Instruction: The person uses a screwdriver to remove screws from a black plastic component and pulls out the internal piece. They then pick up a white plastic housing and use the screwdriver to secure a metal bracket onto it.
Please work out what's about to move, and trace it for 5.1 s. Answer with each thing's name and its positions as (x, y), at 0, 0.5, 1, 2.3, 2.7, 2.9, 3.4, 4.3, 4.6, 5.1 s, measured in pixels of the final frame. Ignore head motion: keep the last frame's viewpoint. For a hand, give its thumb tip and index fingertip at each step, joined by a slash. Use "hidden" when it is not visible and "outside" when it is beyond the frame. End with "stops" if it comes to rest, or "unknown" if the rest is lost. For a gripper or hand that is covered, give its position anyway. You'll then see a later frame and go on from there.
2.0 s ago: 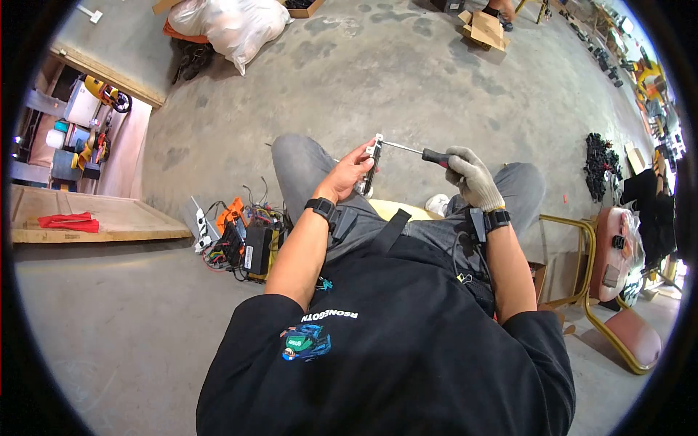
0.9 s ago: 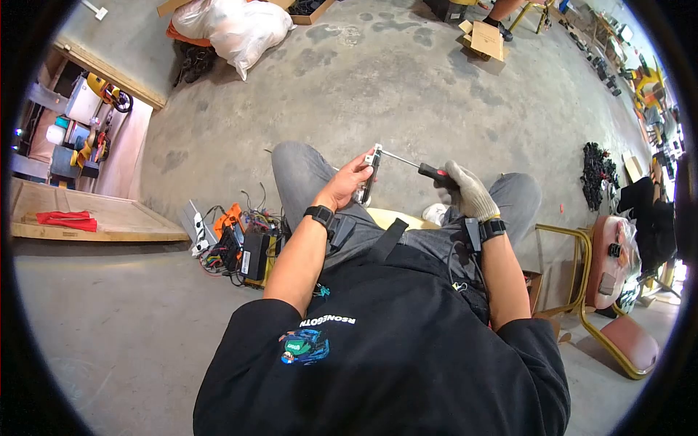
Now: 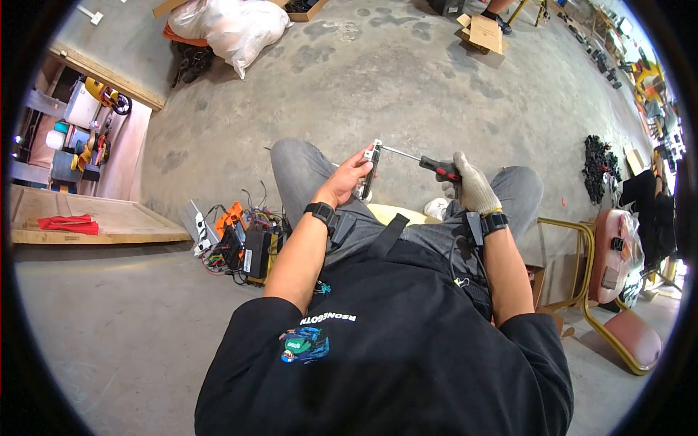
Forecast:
left hand: (372, 164)/(373, 146) (372, 163)/(373, 145) (372, 163)/(374, 145) (371, 162)/(373, 145) (370, 162)/(371, 145) (371, 162)/(372, 145) (356, 151)/(366, 149) (366, 164)/(374, 156) stops

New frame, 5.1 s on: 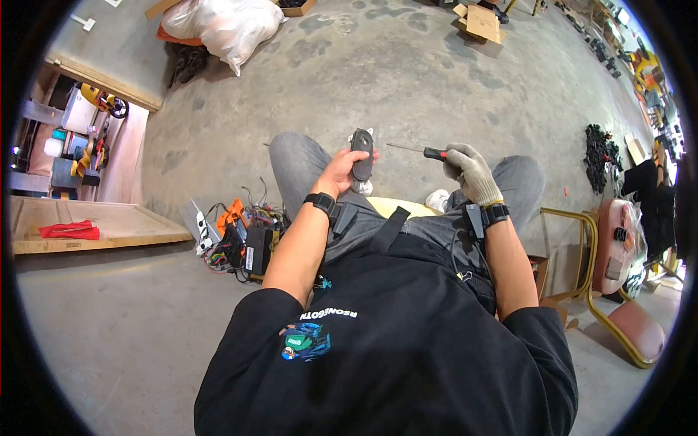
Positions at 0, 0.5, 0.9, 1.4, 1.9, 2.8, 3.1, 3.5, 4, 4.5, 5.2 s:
right hand: (452, 151)/(447, 149) (456, 147)/(451, 144) (452, 149)/(449, 146) (451, 148)/(446, 146) (447, 150)/(442, 149) (449, 146)/(441, 162) (445, 150)/(437, 159) (450, 144)/(442, 152) stops

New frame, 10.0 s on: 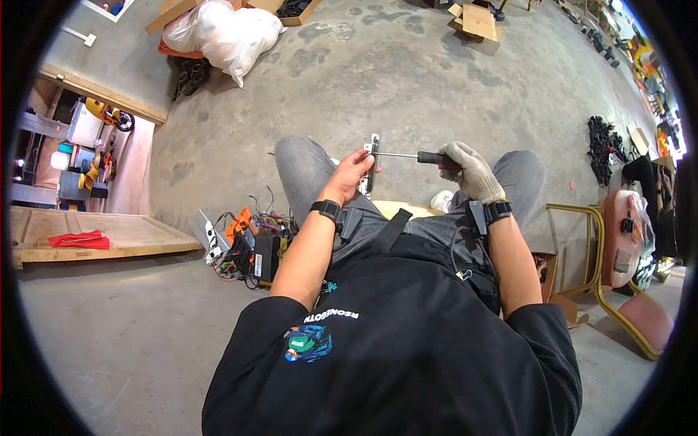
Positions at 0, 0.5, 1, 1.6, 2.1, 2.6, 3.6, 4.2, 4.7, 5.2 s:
black and red screwdriver: (421, 157) (421, 156) (421, 158) (421, 160) (421, 159) (420, 157) (421, 156) (425, 149) (440, 141) (428, 147)
black oval plastic component with metal bracket: (372, 163) (372, 164) (373, 164) (373, 164) (373, 164) (374, 164) (373, 164) (373, 164) (378, 166) (398, 174)
left hand: (372, 156)/(376, 154) (373, 157)/(376, 154) (373, 157)/(376, 155) (372, 156)/(377, 154) (373, 157)/(376, 155) (373, 158)/(377, 154) (373, 157)/(377, 155) (373, 157)/(376, 154) (377, 158)/(375, 155) (392, 161)/(399, 161)
right hand: (452, 142)/(442, 150) (453, 142)/(445, 149) (453, 143)/(442, 150) (448, 149)/(441, 155) (447, 155)/(442, 154) (448, 151)/(443, 150) (449, 158)/(445, 149) (453, 152)/(448, 147) (424, 159)/(421, 158) (412, 165)/(406, 159)

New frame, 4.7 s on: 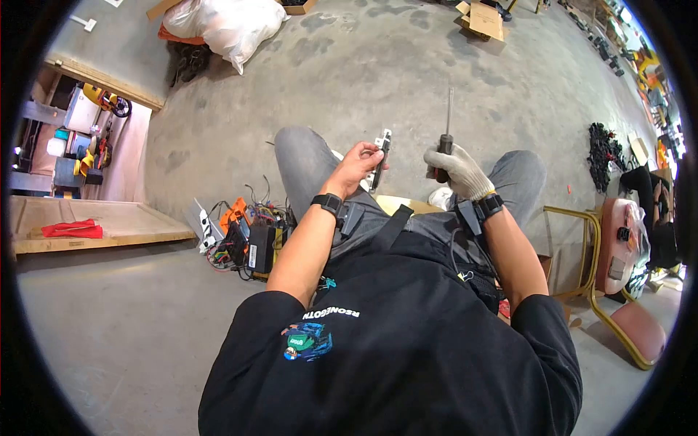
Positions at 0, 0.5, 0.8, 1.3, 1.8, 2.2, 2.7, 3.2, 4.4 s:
black and red screwdriver: (446, 138) (433, 143) (440, 143) (441, 145) (439, 148) (437, 152) (456, 143) (467, 141) (431, 140)
black oval plastic component with metal bracket: (381, 160) (401, 169) (408, 160) (413, 154) (416, 153) (419, 155) (423, 151) (424, 145) (374, 136)
left hand: (380, 152)/(378, 149) (395, 156)/(402, 156) (397, 155)/(397, 152) (406, 150)/(403, 151) (405, 148)/(403, 148) (407, 148)/(405, 152) (391, 145)/(392, 146) (378, 148)/(381, 150) (366, 135)/(373, 125)
right hand: (429, 156)/(425, 154) (416, 161)/(410, 155) (417, 160)/(418, 152) (421, 157)/(423, 148) (420, 159)/(423, 149) (420, 159)/(425, 150) (433, 150)/(437, 146) (441, 144)/(440, 143) (444, 159)/(443, 144)

